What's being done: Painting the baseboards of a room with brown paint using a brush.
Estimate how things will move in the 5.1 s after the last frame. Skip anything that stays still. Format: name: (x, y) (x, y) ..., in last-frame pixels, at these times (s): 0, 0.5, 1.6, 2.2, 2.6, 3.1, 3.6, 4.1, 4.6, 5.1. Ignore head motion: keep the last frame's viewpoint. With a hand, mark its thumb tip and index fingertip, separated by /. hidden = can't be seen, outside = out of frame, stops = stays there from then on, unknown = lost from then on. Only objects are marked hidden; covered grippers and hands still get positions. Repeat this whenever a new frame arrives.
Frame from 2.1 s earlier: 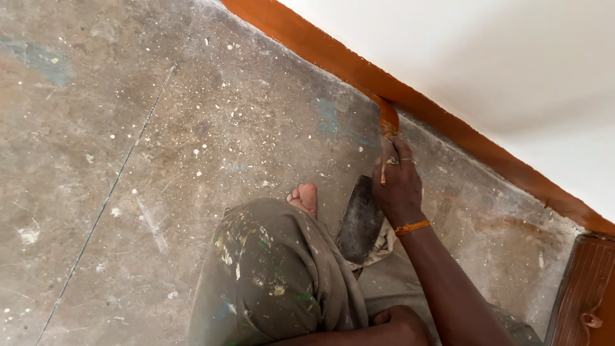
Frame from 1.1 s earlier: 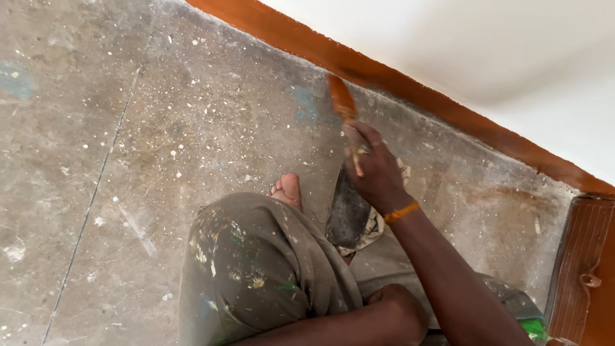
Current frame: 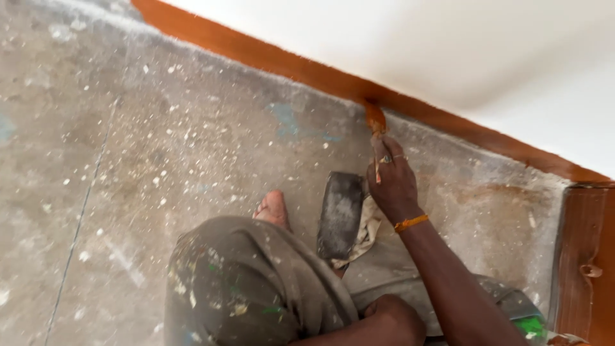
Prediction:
wooden-handled paintbrush: (378, 135) (382, 143) (369, 123) (391, 142) (428, 139) (420, 142) (470, 162) (509, 173) (407, 142) (478, 157)
left hand: (399, 335)/(396, 331) (387, 344)/(384, 332) (394, 331)/(394, 326) (396, 336)/(391, 329) (396, 332)/(393, 325) (402, 342)/(393, 330) (405, 344)/(393, 331) (404, 341)/(391, 327) stops
right hand: (373, 160)/(376, 137) (376, 174)/(382, 157) (368, 151)/(370, 133) (392, 170)/(398, 173) (415, 163)/(421, 146) (414, 174)/(418, 181) (461, 186)/(461, 181) (489, 189)/(492, 180) (407, 178)/(411, 185) (463, 174)/(472, 162)

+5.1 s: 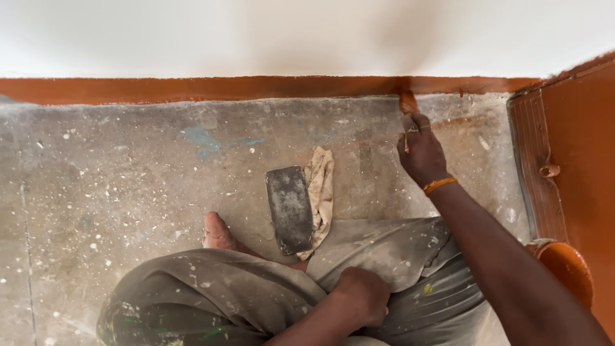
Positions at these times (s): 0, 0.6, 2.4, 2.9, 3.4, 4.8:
wooden-handled paintbrush: (408, 115) (330, 117) (107, 108) (33, 90) (241, 100) (356, 109)
right hand: (400, 137)/(405, 123) (337, 144)/(338, 131) (145, 132)/(145, 118) (80, 121)/(55, 90) (256, 132)/(256, 114) (367, 136)/(373, 136)

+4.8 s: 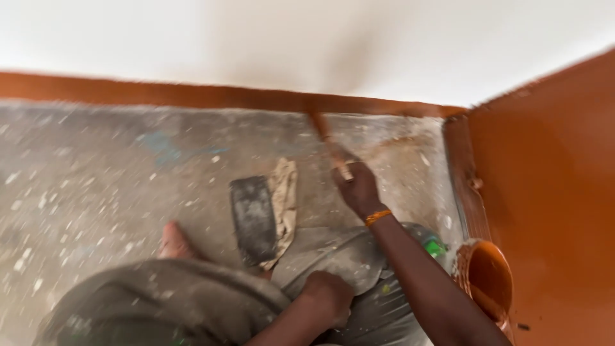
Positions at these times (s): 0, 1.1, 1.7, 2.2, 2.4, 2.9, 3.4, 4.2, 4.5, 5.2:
wooden-handled paintbrush: (329, 142) (446, 151) (427, 151) (402, 147) (366, 151) (421, 148) (323, 142) (255, 131) (250, 133) (416, 155)
left hand: (343, 315)/(338, 309) (348, 318)/(325, 314) (361, 311)/(338, 310) (362, 312)/(339, 306) stops
right hand: (339, 168)/(344, 168) (447, 155)/(444, 153) (426, 158)/(417, 155) (403, 153)/(396, 149) (375, 159)/(369, 150) (421, 155)/(411, 149) (330, 151)/(321, 147) (263, 140)/(252, 126) (270, 148)/(256, 135) (410, 156)/(414, 155)

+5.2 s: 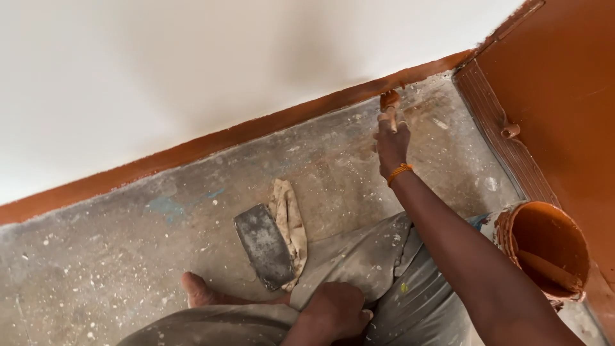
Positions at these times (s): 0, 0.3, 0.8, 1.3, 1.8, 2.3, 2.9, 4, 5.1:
wooden-handled paintbrush: (390, 111) (339, 131) (429, 96) (387, 116) (357, 124) (344, 129) (341, 121) (532, 252) (571, 276)
left hand: (370, 319)/(350, 312) (371, 315)/(352, 308) (365, 320)/(345, 318) (363, 316)/(343, 318) (362, 317)/(343, 317) (361, 320)/(337, 318) (359, 315)/(339, 312) (308, 297)/(299, 277) (309, 299)/(297, 284)
right hand: (382, 117)/(392, 112) (345, 147)/(350, 152) (421, 108)/(422, 110) (388, 133)/(390, 130) (364, 138)/(367, 137) (343, 150)/(348, 146) (350, 146)/(344, 137) (534, 256)/(534, 256) (596, 271)/(582, 267)

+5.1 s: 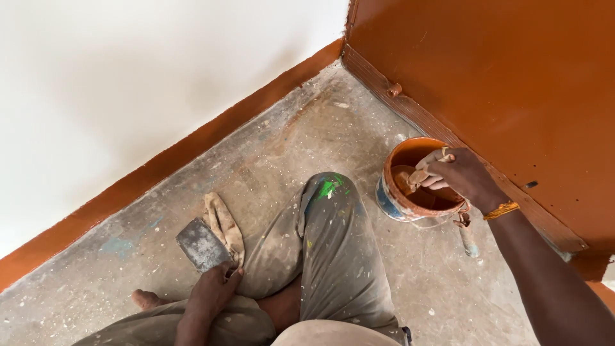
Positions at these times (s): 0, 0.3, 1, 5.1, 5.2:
wooden-handled paintbrush: (419, 176) (422, 174) (451, 160) (326, 84) (319, 85)
left hand: (240, 272)/(234, 265) (240, 271)/(234, 263) (242, 273)/(234, 264) (266, 274)/(260, 265) (266, 276)/(262, 264)
right hand: (429, 164)/(426, 166) (435, 161)/(429, 164) (490, 149)/(482, 152) (332, 89)/(331, 87) (328, 89)/(326, 86)

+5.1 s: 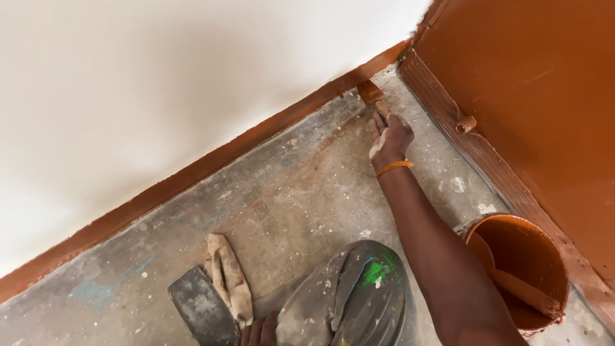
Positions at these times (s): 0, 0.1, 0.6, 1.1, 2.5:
wooden-handled paintbrush: (380, 105) (371, 106) (341, 125) (305, 136) (339, 136)
left hand: (277, 324)/(271, 309) (277, 326)/(273, 308) outside/(276, 308) outside/(269, 305) outside/(269, 301)
right hand: (387, 113)/(384, 108) (383, 114)/(379, 108) (353, 130)/(347, 123) (313, 145)/(312, 138) (348, 152)/(346, 149)

